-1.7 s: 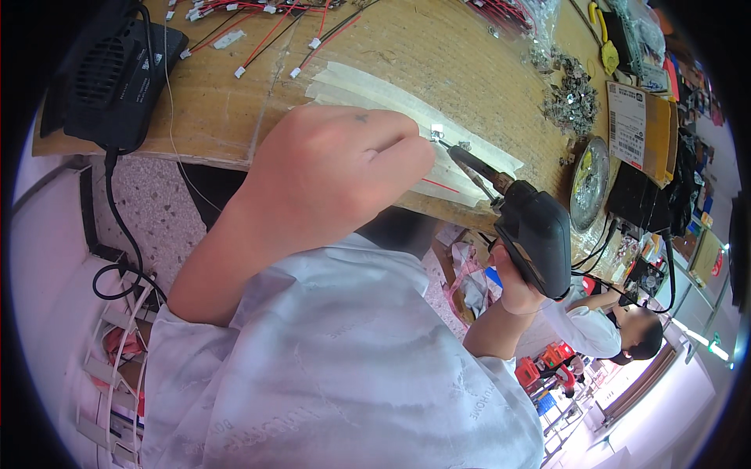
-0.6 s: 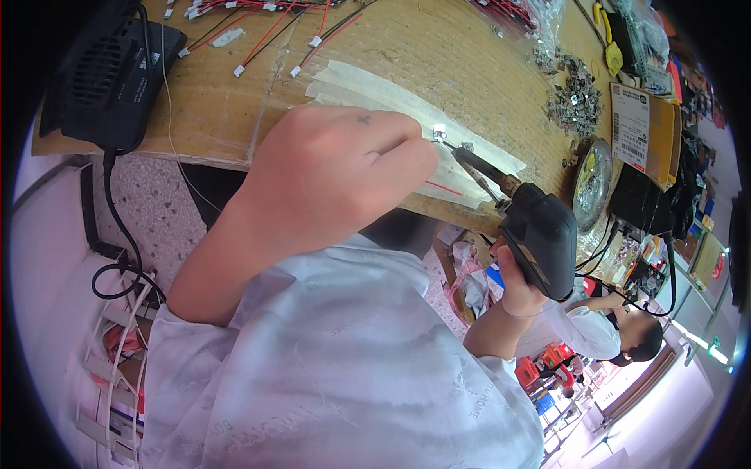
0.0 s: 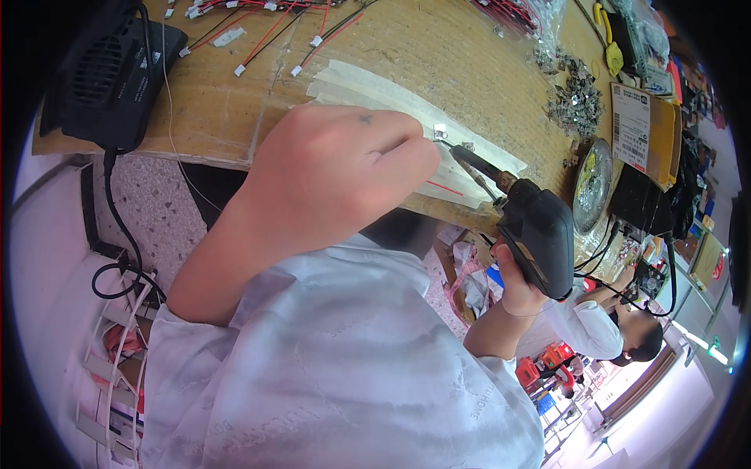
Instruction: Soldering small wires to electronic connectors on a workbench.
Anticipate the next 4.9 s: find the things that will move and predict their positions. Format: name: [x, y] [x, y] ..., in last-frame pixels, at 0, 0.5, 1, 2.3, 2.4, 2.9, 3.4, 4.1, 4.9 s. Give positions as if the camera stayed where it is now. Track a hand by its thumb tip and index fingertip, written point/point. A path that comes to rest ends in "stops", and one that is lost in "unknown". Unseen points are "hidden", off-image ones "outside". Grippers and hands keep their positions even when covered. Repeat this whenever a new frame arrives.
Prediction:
black soldering gun: [536, 226] [535, 225] [538, 226] [572, 229] [569, 225] [554, 213] [551, 204] [598, 221] [581, 223]
red and black wire lead: hidden hidden hidden hidden hidden hidden hidden [467, 168] [488, 254]
left hand: [393, 153]/[393, 156] [395, 152]/[394, 158] [397, 153]/[394, 158] [351, 66]/[352, 31] [343, 43]/[347, 17] outside outside [453, 196]/[458, 184] [468, 262]/[478, 247]
right hand: [490, 254]/[506, 228] [489, 254]/[504, 227] [490, 253]/[505, 229] [536, 255]/[537, 207] [531, 254]/[534, 208] [517, 243]/[532, 204] [510, 235]/[532, 201] [536, 237]/[558, 197] [502, 271]/[531, 210]

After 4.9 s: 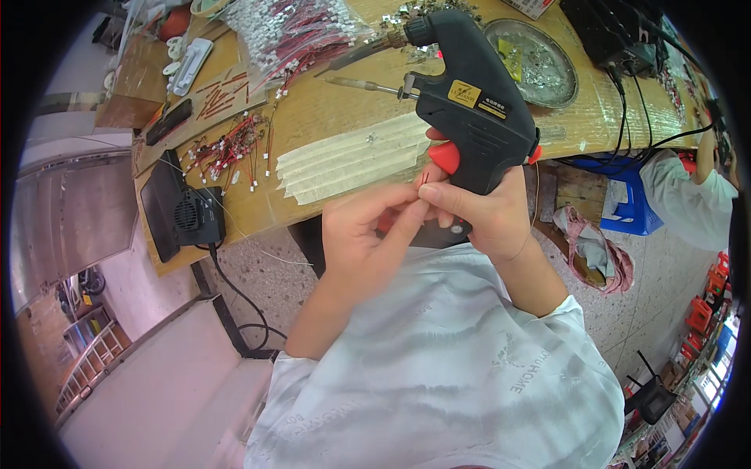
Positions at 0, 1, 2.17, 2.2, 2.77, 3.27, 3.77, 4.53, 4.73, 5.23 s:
black soldering gun: [472, 100] [554, 147] [510, 220] [509, 220] [472, 245] [508, 229] [519, 231] [512, 224] stops
red and black wire lead: [422, 188] [357, 160] stops
left hand: [416, 203]/[428, 189] [347, 179]/[346, 165] [345, 181]/[344, 166] [344, 181]/[344, 166] [346, 177]/[345, 164] [350, 190]/[344, 167] [354, 193]/[346, 167] unknown
right hand: [422, 189]/[428, 133] [482, 218]/[484, 184] [475, 233]/[469, 222] [476, 233]/[469, 221] [458, 257]/[458, 230] [467, 251]/[475, 230] [477, 256]/[479, 244] [471, 259]/[468, 237] stops

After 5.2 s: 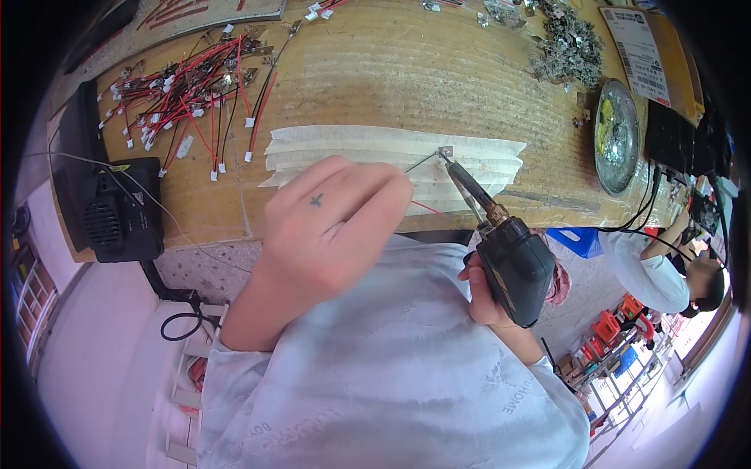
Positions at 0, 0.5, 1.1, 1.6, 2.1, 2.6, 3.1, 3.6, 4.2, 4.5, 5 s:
black soldering gun: [514, 261] [516, 261] [512, 259] [513, 261] [509, 261] [512, 261] [564, 270] [631, 121] [614, 100] stops
red and black wire lead: [410, 170] [410, 169] [411, 168] [411, 168] [411, 169] [412, 168] [411, 169] [406, 156] [280, 102] stops
small metal connector: [446, 151] [446, 151] [446, 151] [446, 151] [446, 151] [446, 151] [446, 151] [440, 130] hidden hidden hidden
left hand: [380, 214]/[395, 183] [382, 187]/[400, 175] [382, 202]/[398, 179] [383, 186]/[402, 176] [383, 186]/[401, 175] [381, 203]/[399, 179] [382, 194]/[397, 179] [375, 161]/[378, 162] [294, 139]/[282, 140] [305, 142]/[298, 153] [301, 126]/[292, 135]
right hand: [461, 281]/[465, 260] [462, 280]/[466, 259] [463, 278]/[468, 255] [462, 275]/[469, 250] [457, 273]/[463, 250] [458, 273]/[465, 250] [499, 282]/[502, 249] [594, 152]/[595, 110] [571, 142]/[576, 106] [564, 140]/[566, 110] [574, 123]/[565, 101]

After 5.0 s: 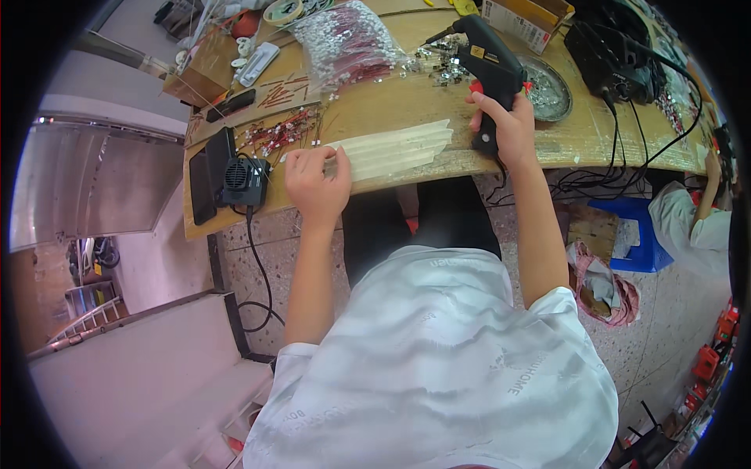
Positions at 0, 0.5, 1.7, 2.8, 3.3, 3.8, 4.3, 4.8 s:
left hand: [336, 151]/[332, 154] [336, 153]/[332, 157] [370, 90]/[371, 83] [404, 142]/[403, 135] [336, 97]/[333, 91] [333, 95]/[330, 92] [388, 124]/[398, 117] [386, 124]/[395, 118]
right hand: [473, 95]/[472, 90] [472, 97]/[470, 92] [474, 106]/[473, 103] [472, 104]/[471, 101] [471, 101]/[472, 111] [470, 102]/[472, 111] [467, 105]/[471, 107] [469, 106]/[470, 105]

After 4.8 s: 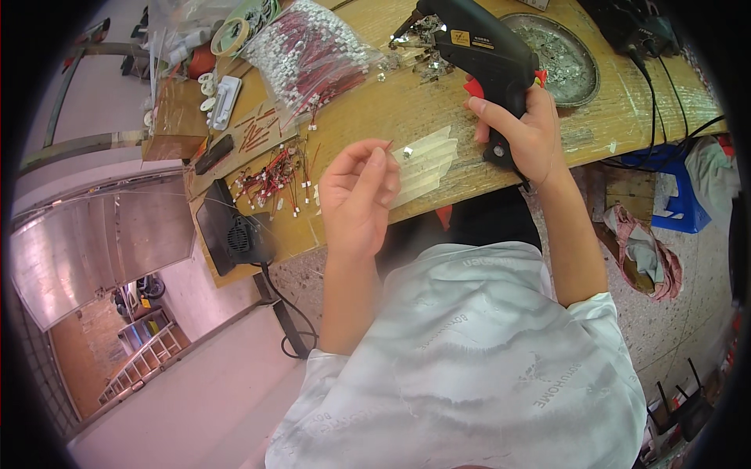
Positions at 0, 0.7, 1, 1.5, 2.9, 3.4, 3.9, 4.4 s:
black soldering gun: [485, 49] [503, 52] [507, 53] [511, 55] [522, 60] [522, 54] stops
red and black wire lead: [385, 150] [460, 123] [466, 125] [467, 130] [393, 182] [396, 173] stops
left hand: [372, 154]/[382, 142] [456, 130]/[453, 122] [464, 132]/[460, 124] [463, 136]/[456, 130] [395, 184]/[374, 205] [395, 179]/[378, 195] [394, 179]/[375, 195] [395, 174]/[368, 201]
right hand: [471, 103]/[472, 99] [475, 120]/[471, 89] [476, 121]/[473, 86] [482, 122]/[476, 85] [525, 125]/[497, 84] [539, 138]/[501, 92] [535, 126]/[501, 87] [536, 126]/[505, 87]

